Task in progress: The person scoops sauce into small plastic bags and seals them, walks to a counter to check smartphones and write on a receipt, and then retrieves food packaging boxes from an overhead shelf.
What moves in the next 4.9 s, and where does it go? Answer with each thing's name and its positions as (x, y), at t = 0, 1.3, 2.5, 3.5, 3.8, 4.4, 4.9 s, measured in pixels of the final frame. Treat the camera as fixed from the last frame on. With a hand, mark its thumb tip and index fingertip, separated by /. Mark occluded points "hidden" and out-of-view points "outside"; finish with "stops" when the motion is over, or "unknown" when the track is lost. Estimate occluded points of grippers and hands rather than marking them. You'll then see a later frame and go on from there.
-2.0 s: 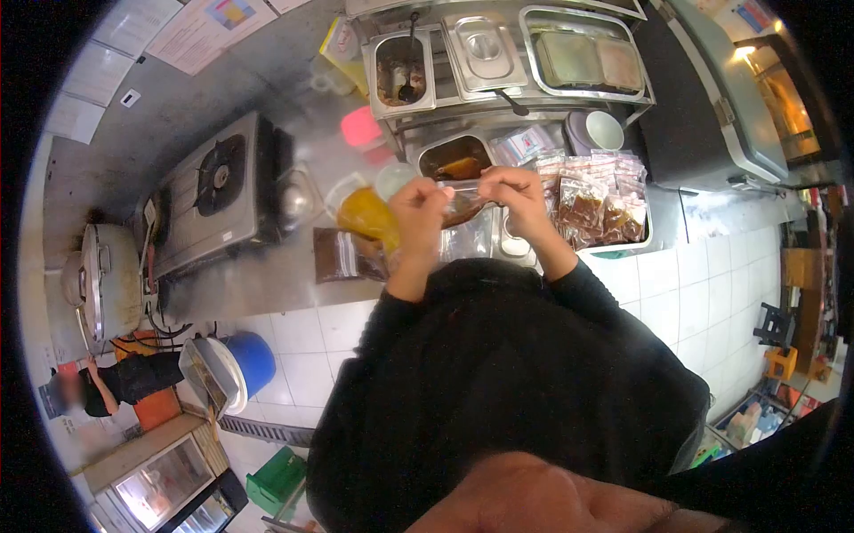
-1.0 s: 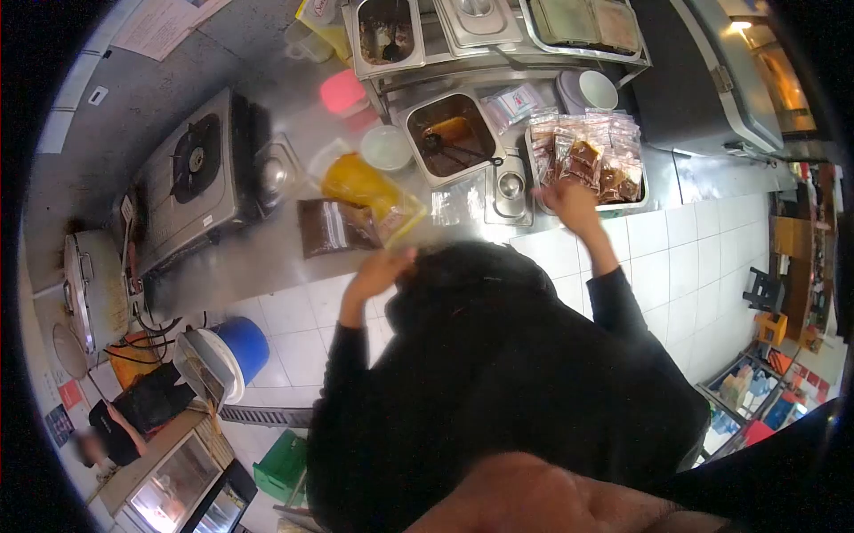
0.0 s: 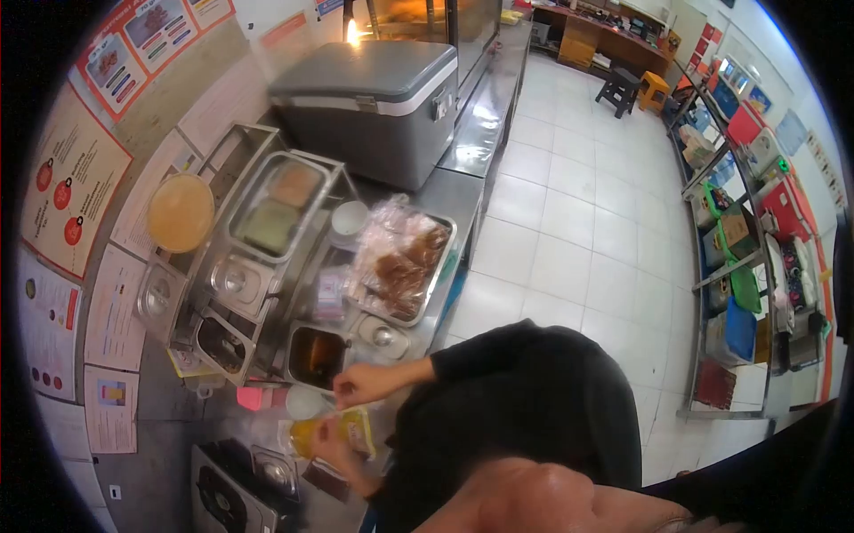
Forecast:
empty clear plastic bag: (335, 406) (338, 387) (306, 407) (371, 378) (371, 378) hidden hidden
left hand: (327, 418)/(327, 418) (354, 389)/(355, 397) (312, 410)/(310, 410) (451, 325)/(444, 334) (521, 264)/(517, 270) (530, 182)/(523, 189) (583, 100)/(581, 103)
right hand: (343, 409)/(346, 400) (337, 376)/(335, 373) (307, 407)/(306, 400) (446, 295)/(457, 300) (531, 221)/(526, 224) (562, 111)/(560, 112) (645, 149)/(643, 149)

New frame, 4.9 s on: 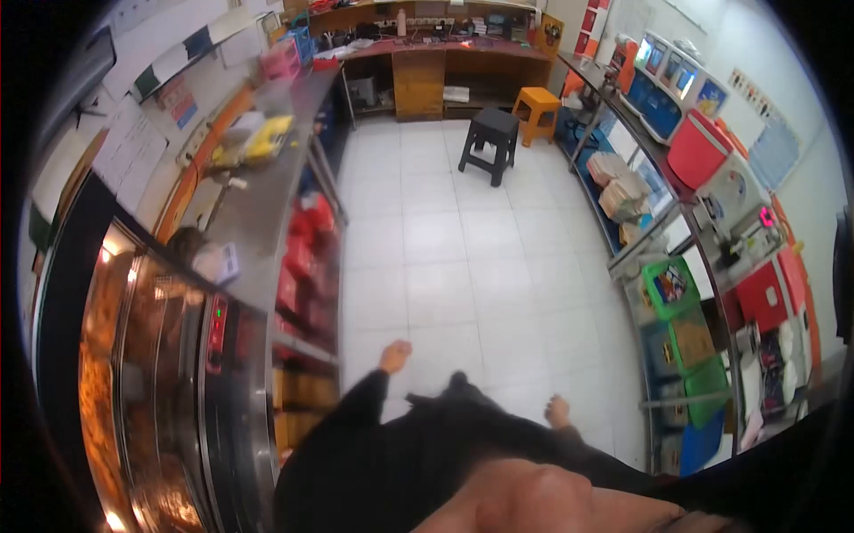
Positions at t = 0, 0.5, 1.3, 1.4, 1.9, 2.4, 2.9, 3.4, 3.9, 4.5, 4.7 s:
left hand: (411, 352)/(410, 350) (376, 318)/(372, 325) (395, 134)/(392, 137) (387, 138)/(384, 142) (399, 71)/(397, 73) (428, 38)/(425, 39) (428, 39)/(422, 40) (429, 39)/(423, 38) (422, 37)/(414, 37) (414, 37)/(410, 36) (412, 37)/(409, 37)
right hand: (549, 389)/(546, 393) (436, 166)/(435, 169) (455, 114)/(455, 115) (436, 81)/(435, 82) (442, 61)/(442, 61) (443, 37)/(446, 35) (442, 36)/(444, 34) (460, 39)/(467, 41) (453, 29)/(457, 29) (439, 29)/(442, 27) (438, 29)/(439, 28)

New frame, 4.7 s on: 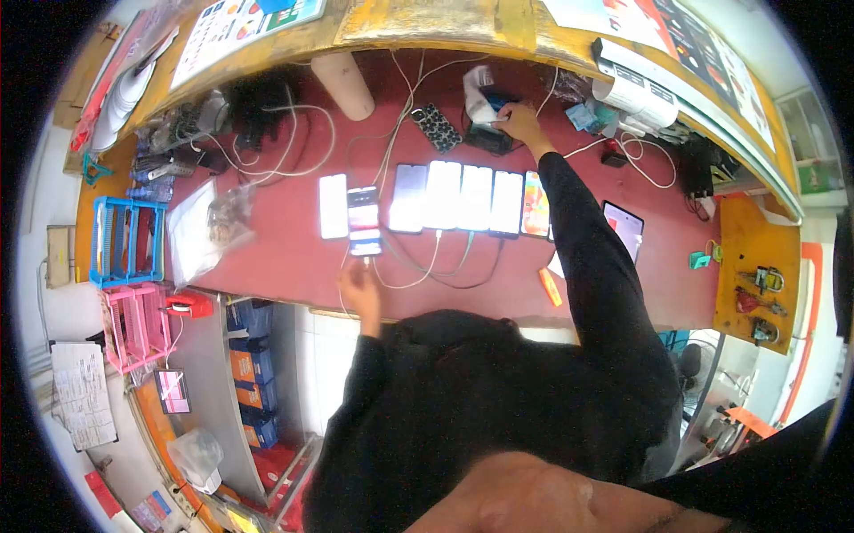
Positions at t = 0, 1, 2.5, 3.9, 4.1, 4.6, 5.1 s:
white paper receipt: (479, 96) (416, 248) (440, 322) (690, 153) (689, 151) (691, 139) (695, 136)
left hand: (366, 269)/(353, 259) (404, 233)/(410, 200) (441, 318)/(435, 308) (358, 310)/(357, 302) (354, 308)/(354, 300) (355, 305)/(357, 297) (359, 304)/(360, 296)
right hand: (494, 124)/(503, 112) (451, 279)/(437, 267) (470, 302)/(469, 305) (709, 139)/(718, 127) (711, 141)/(715, 128) (709, 129)/(712, 120) (707, 123)/(715, 123)

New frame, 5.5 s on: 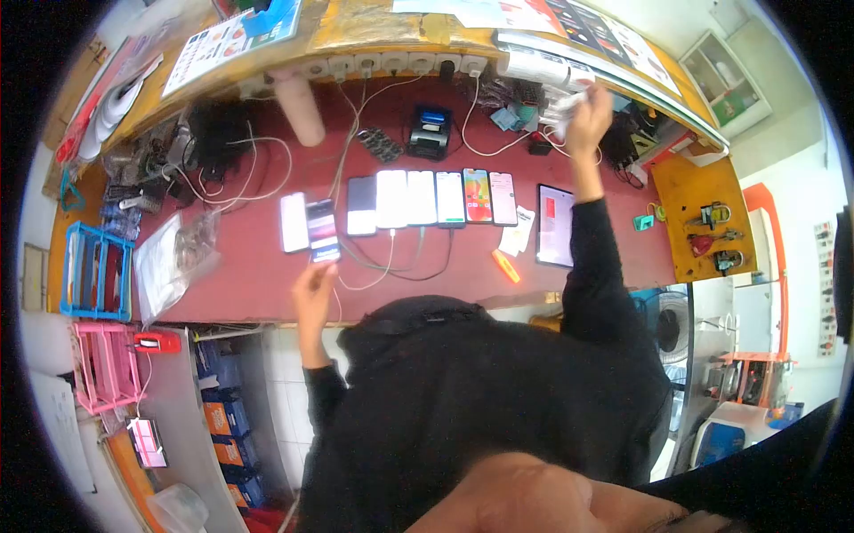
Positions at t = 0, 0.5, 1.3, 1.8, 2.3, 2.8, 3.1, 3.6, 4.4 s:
white paper receipt: (564, 109) (410, 277) (380, 300) (372, 302) (371, 302) (369, 297) (370, 298) (384, 310) (391, 307)
orange highlighter: (507, 266) (507, 266) (421, 290) (390, 300) (391, 305) (388, 309) (390, 310) (410, 268) (388, 270)
orange highlighter cap: (515, 278) (515, 278) (439, 276) (396, 275) (400, 265) stops
left hand: (336, 268)/(336, 262) (408, 283)/(406, 272) (388, 314)/(370, 296) (392, 318)/(364, 297) (392, 320)/(364, 298) (394, 320)/(365, 297) (393, 319)/(365, 297) (393, 322)/(381, 309) (391, 313)/(386, 306)
right hand: (570, 100)/(571, 83) (455, 247)/(458, 227) (419, 283)/(427, 283) (392, 299)/(396, 285) (389, 305)/(392, 297) (385, 308)/(389, 301) (388, 310)/(393, 301) (404, 270)/(407, 264) (390, 285)/(390, 276)

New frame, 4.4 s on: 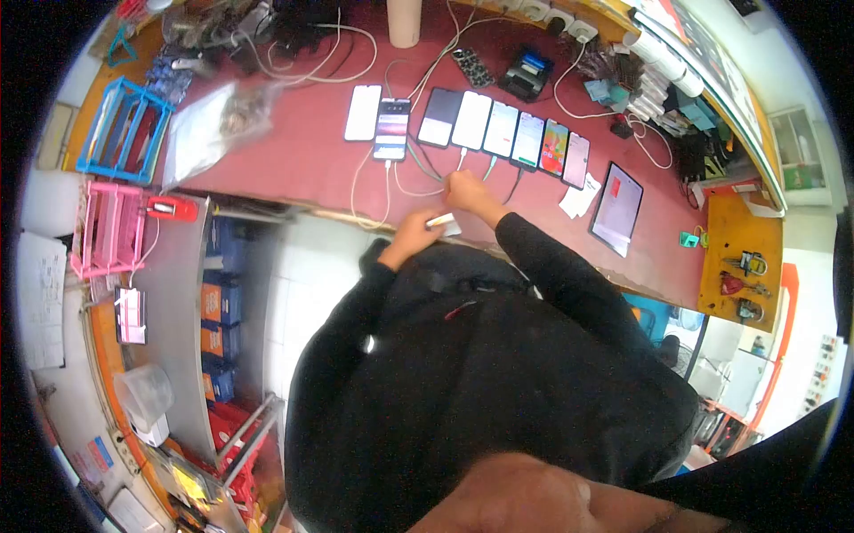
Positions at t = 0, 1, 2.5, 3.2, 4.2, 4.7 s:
white paper receipt: (444, 223) (332, 220) (328, 215) (329, 214) (334, 218) (347, 183)
left hand: (443, 228)/(438, 220) (333, 224)/(332, 224) (331, 218)/(332, 219) (332, 219)/(334, 219) (332, 221)/(336, 224) (345, 186)/(343, 185)
right hand: (448, 201)/(450, 193) (461, 165)/(468, 137) (474, 146)/(490, 123) (476, 147)/(493, 125) (499, 163)/(515, 146) (523, 210)/(539, 196)

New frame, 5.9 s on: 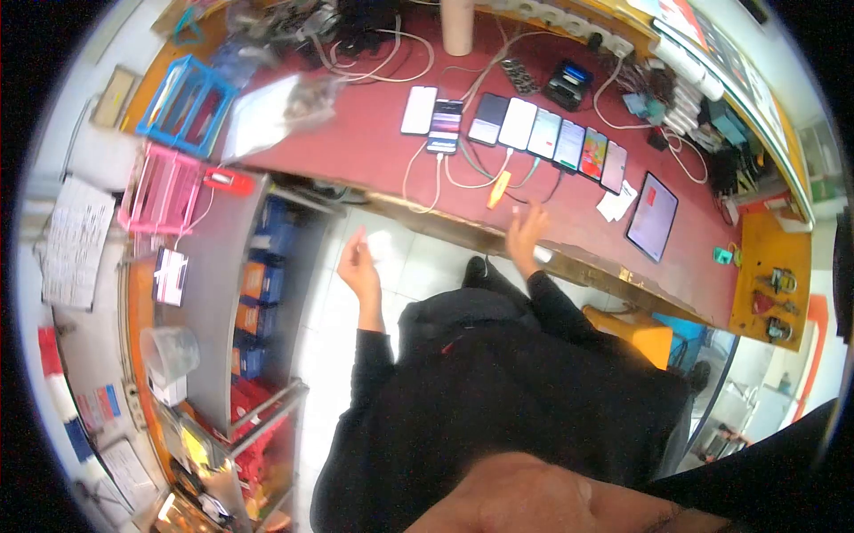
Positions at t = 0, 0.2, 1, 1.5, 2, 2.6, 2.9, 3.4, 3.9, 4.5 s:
white paper receipt: (378, 247) (300, 286) (223, 416) (238, 453) (192, 442) (97, 400) (93, 393) (106, 427) (122, 460) (210, 500)
orange and blue flat food box: hidden hidden hidden (78, 406) (87, 405) (85, 405) (82, 405) (93, 409) (110, 445) (200, 498)
left hand: (364, 241)/(361, 229) (305, 302)/(285, 283) (239, 417)/(221, 421) (233, 454)/(234, 451) (190, 445)/(190, 440) (98, 400)/(91, 399) (96, 392)/(89, 389) (90, 385)/(85, 389) (128, 457)/(118, 460) (214, 502)/(215, 497)
right hand: (513, 212)/(526, 200) (398, 260)/(399, 243) (278, 268)/(285, 261) (100, 409)/(90, 412) (88, 399)/(86, 406) (82, 395)/(82, 399) (85, 403)/(83, 407) (94, 404)/(93, 409) (130, 449)/(124, 450) (200, 488)/(194, 483)

